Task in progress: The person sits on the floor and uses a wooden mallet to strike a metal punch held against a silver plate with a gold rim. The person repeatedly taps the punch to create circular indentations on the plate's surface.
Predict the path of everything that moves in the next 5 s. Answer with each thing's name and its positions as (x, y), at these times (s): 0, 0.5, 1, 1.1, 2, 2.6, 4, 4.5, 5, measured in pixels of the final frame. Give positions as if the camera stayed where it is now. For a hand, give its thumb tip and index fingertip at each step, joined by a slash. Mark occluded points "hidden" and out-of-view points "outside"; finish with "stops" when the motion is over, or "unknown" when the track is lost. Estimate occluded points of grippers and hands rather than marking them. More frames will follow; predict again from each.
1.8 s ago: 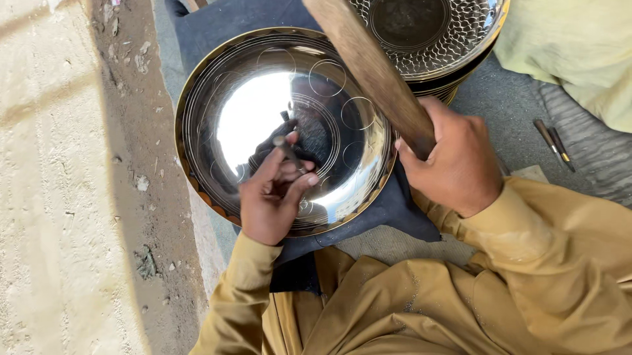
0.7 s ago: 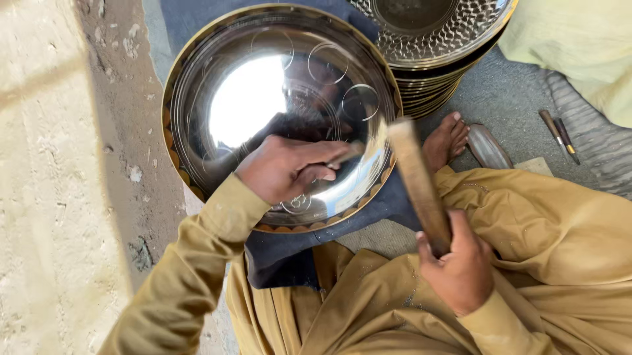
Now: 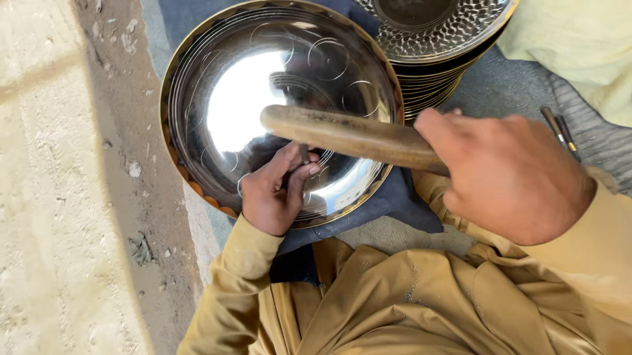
wooden mallet: (385, 141) (353, 122) (407, 191) (403, 195) (384, 114) (392, 152) (368, 138) (400, 145) (405, 183)
metal punch: (304, 156) (285, 161) (347, 166) (353, 174) (305, 155) (297, 164) (283, 172) (306, 171) (328, 170)
left hand: (308, 166)/(303, 141) (305, 170)/(294, 157) (321, 182)/(346, 159) (319, 182)/(355, 167) (300, 171)/(304, 146) (301, 171)/(295, 151) (293, 174)/(274, 167) (296, 180)/(283, 172) (299, 185)/(330, 159)
right hand: (446, 175)/(434, 130) (434, 159)/(416, 118) (426, 232)/(440, 213) (416, 233)/(434, 222) (436, 188)/(435, 139) (439, 179)/(421, 135) (401, 146)/(380, 119) (408, 148)/(393, 122) (426, 228)/(439, 207)

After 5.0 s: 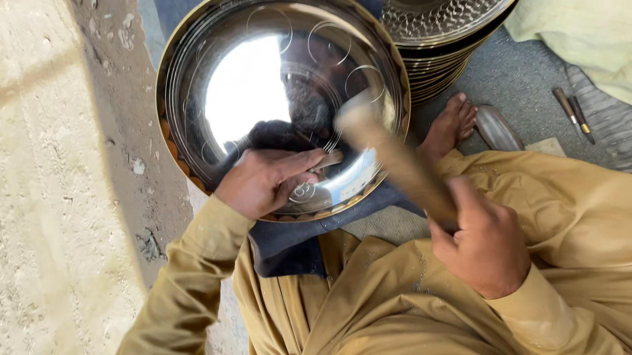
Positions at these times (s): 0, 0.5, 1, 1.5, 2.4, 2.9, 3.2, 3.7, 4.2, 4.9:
wooden mallet: (405, 173) (421, 168) (381, 123) (327, 127) (391, 179) (401, 110) (365, 74) (363, 125) (360, 124) (323, 121)
metal punch: (326, 162) (306, 153) (300, 155) (308, 156) (322, 157) (259, 141) (278, 150) (294, 158) (288, 158) (280, 157)
silver plate with gold rim: (282, 106) (282, 106) (282, 106) (282, 106) (282, 106) (281, 108) (268, 115) (270, 108) (277, 109) (277, 109)
left hand: (297, 178)/(327, 150) (306, 170)/(305, 137) (288, 172)/(299, 139) (277, 173)/(256, 169) (305, 182)/(317, 154) (282, 162)/(273, 129) (291, 179)/(283, 142) (285, 177)/(293, 143) (279, 179)/(256, 171) (294, 179)/(289, 153)
right hand: (427, 218)/(440, 196) (418, 218)/(438, 199) (421, 180)/(422, 143) (327, 134)/(318, 106) (420, 227)/(431, 198) (395, 177)/(414, 159) (391, 150)/(402, 116) (418, 181)/(410, 138) (330, 138)/(318, 119) (409, 161)/(383, 116)

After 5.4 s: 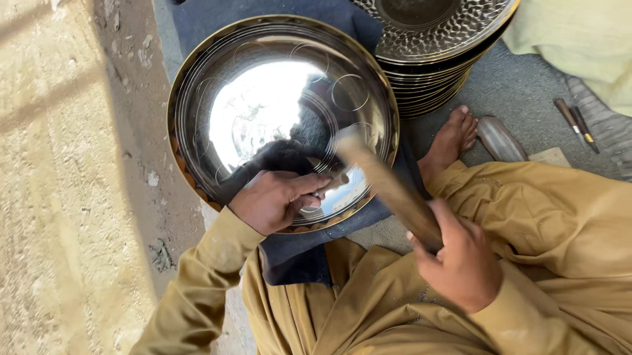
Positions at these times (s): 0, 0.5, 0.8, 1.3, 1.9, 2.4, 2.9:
wooden mallet: (392, 192) (397, 166) (334, 134) (403, 131) (411, 200) (404, 196) (402, 218)
metal punch: (332, 183) (268, 178) (267, 192) (282, 185) (341, 196) (340, 190) (345, 203)
left hand: (307, 201)/(331, 177) (288, 191)/(269, 169) (294, 197)/(274, 194) (300, 197)/(282, 172) (323, 209)/(347, 185) (317, 205)/(349, 183) (322, 211)/(355, 195)
right hand: (412, 240)/(422, 215) (408, 225)/(424, 200) (392, 176)/(381, 130) (376, 139)/(358, 114) (409, 245)/(424, 223) (409, 240)/(429, 222) (412, 251)/(425, 229)

